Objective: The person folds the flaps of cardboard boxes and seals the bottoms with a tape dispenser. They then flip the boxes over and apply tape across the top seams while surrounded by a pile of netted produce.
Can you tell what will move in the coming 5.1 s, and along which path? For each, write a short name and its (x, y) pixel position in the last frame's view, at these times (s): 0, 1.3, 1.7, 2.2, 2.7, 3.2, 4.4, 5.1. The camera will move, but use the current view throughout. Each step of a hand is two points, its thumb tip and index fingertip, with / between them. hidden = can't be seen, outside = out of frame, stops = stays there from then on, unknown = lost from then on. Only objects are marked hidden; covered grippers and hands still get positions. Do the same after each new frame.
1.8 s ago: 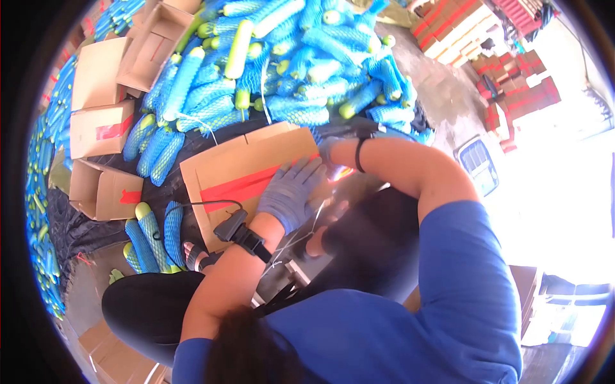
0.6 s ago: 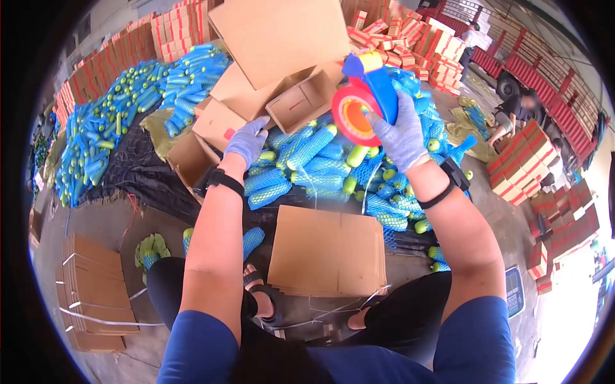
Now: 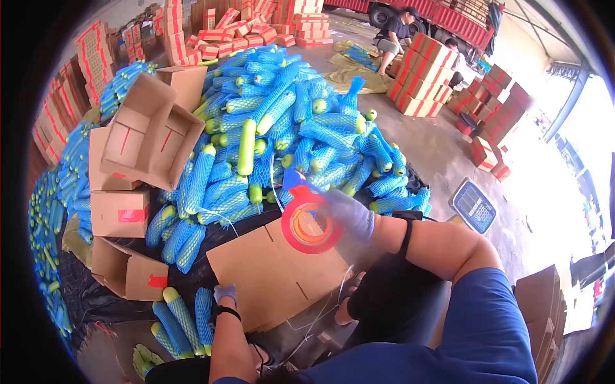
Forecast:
blue tape dispenser with red tape: (307, 213) (299, 300) (301, 287) (310, 312) (272, 265) (271, 259) (261, 228) (275, 270)
brown cardboard box: (277, 272) (275, 264) (287, 257) (262, 267) (257, 289) (262, 285) (268, 270) (267, 281)
left hand: (226, 284)/(222, 285) (224, 287)/(220, 281) (224, 277)/(218, 263) (200, 280)/(192, 268) (264, 303)/(261, 298) (251, 281)/(245, 286) (261, 295)/(238, 275) (230, 287)/(224, 276)
right hand: (319, 211)/(313, 205) (320, 293)/(295, 279) (321, 284)/(301, 267) (335, 303)/(314, 289) (282, 253)/(265, 252) (276, 249)/(264, 237) (276, 240)/(268, 207) (288, 275)/(268, 246)

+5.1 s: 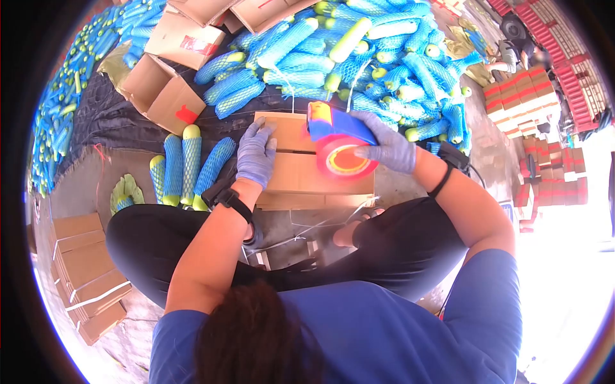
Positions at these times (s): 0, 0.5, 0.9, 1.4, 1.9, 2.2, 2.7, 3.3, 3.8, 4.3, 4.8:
blue tape dispenser with red tape: (341, 141) (334, 146) (327, 148) (321, 146) (320, 145) (327, 147) (416, 166) (391, 155) (355, 128) (367, 137) (439, 31)
brown cardboard box: (309, 156) (302, 158) (307, 157) (309, 154) (308, 147) (324, 154) (338, 153) (332, 145) (317, 151) (304, 145) outside
left hand: (270, 142)/(272, 127) (281, 126)/(281, 130) (288, 134)/(296, 140) (237, 147)/(238, 153) (254, 134)/(242, 119) (304, 157)/(286, 120) (315, 173)/(310, 134) (327, 173)/(328, 139) (282, 152)/(252, 123) (267, 135)/(253, 126) (265, 32)/(261, 33)
right hand: (355, 150)/(346, 117) (347, 169)/(332, 132) (339, 171)/(329, 138) (341, 164)/(323, 144) (338, 160)/(322, 144) (349, 167)/(330, 146) (431, 178)/(412, 166) (390, 162)/(383, 146) (363, 131)/(368, 121) (377, 140)/(369, 134) (441, 40)/(447, 32)

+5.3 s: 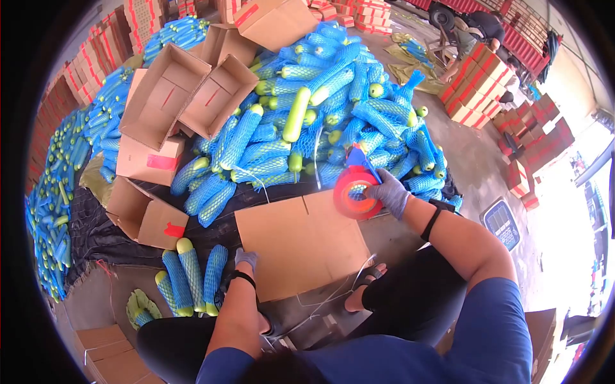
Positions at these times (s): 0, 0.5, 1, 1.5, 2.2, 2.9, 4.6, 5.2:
blue tape dispenser with red tape: (357, 186) (319, 252) (315, 261) (322, 274) (354, 292) (348, 283) (324, 241) (317, 235)
brown cardboard box: (302, 244) (310, 233) (302, 236) (308, 248) (304, 235) (304, 240) (292, 253) (294, 257)
left hand: (251, 250)/(249, 248) (241, 231)/(245, 226) (279, 261)/(285, 239) (276, 252)/(279, 241) (232, 230)/(220, 214) (286, 273)/(270, 256) (261, 228)/(261, 215) (260, 222)/(260, 226)
right hand: (359, 191)/(363, 175) (344, 252)/(328, 232) (338, 246)/(322, 235) (346, 259)/(326, 249) (385, 279)/(359, 266) (378, 279)/(349, 268) (332, 243)/(318, 224) (335, 249)/(310, 227)

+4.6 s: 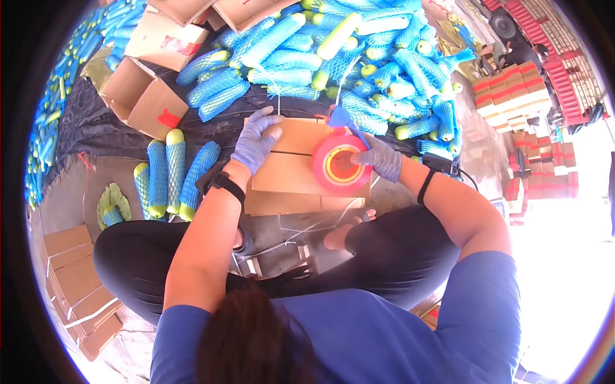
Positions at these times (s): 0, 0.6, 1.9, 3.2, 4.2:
blue tape dispenser with red tape: (341, 156) (339, 146) (320, 149) (378, 185) (406, 130)
brown cardboard box: (303, 158) (307, 161) (312, 157) (316, 158) (311, 153)
left hand: (273, 125)/(276, 113) (276, 116)/(273, 122) (250, 148)/(233, 131) (327, 182)/(343, 158) (267, 136)/(245, 117)
right hand: (350, 161)/(339, 137) (351, 168)/(336, 134) (340, 167)/(318, 149) (364, 185)/(359, 176) (411, 132)/(409, 125)

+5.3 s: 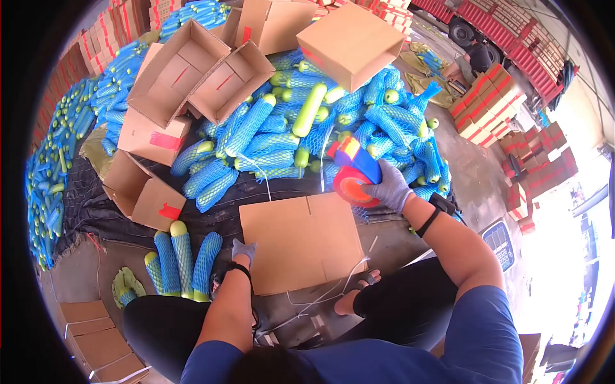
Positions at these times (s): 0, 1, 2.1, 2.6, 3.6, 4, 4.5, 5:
blue tape dispenser with red tape: (356, 175) (357, 152) (328, 276) (333, 289) (326, 216) (319, 225) (312, 196) (307, 218)
brown cardboard box: (350, 45) (326, 127) (276, 179) stops
left hand: (253, 241)/(239, 240) (244, 228)/(242, 212) (270, 263)/(263, 256) (271, 248)/(263, 232) (275, 235)/(254, 227) (280, 269)/(263, 258) (235, 213)/(226, 204) (257, 221)/(241, 202)
right hand: (357, 185)/(367, 169) (362, 170)/(371, 151) (347, 267)/(338, 249) (355, 284)/(350, 265) (337, 219)/(323, 208) (328, 228)/(313, 207) (324, 200)/(310, 191) (324, 232)/(308, 196)

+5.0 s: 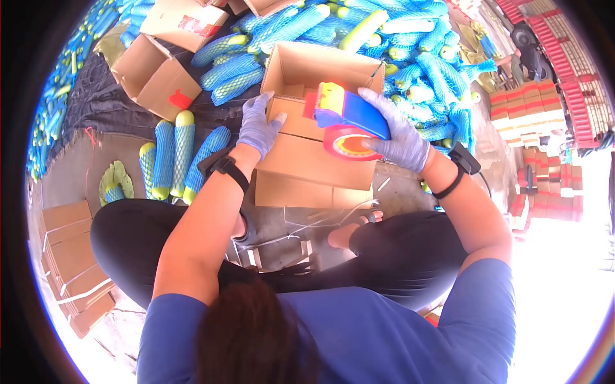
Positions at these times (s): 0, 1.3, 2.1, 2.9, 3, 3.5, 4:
blue tape dispenser with red tape: (349, 122) (330, 134) (333, 134) (404, 168) (385, 169) (401, 143) (372, 117)
brown cardboard box: (315, 144) (317, 143) (327, 148) (330, 145) (324, 143) (328, 136) (317, 138)
left hand: (281, 118)/(270, 93) (231, 120)/(233, 127) (289, 127)/(290, 107) (315, 160)/(318, 125) (330, 171)/(342, 140) (339, 169)/(353, 143) (276, 123)/(281, 128)
right hand: (362, 144)/(358, 98) (347, 158)/(334, 132) (350, 155)/(334, 130) (403, 175)/(390, 162) (372, 170)/(367, 160) (400, 146)/(401, 128) (389, 116)/(379, 110)

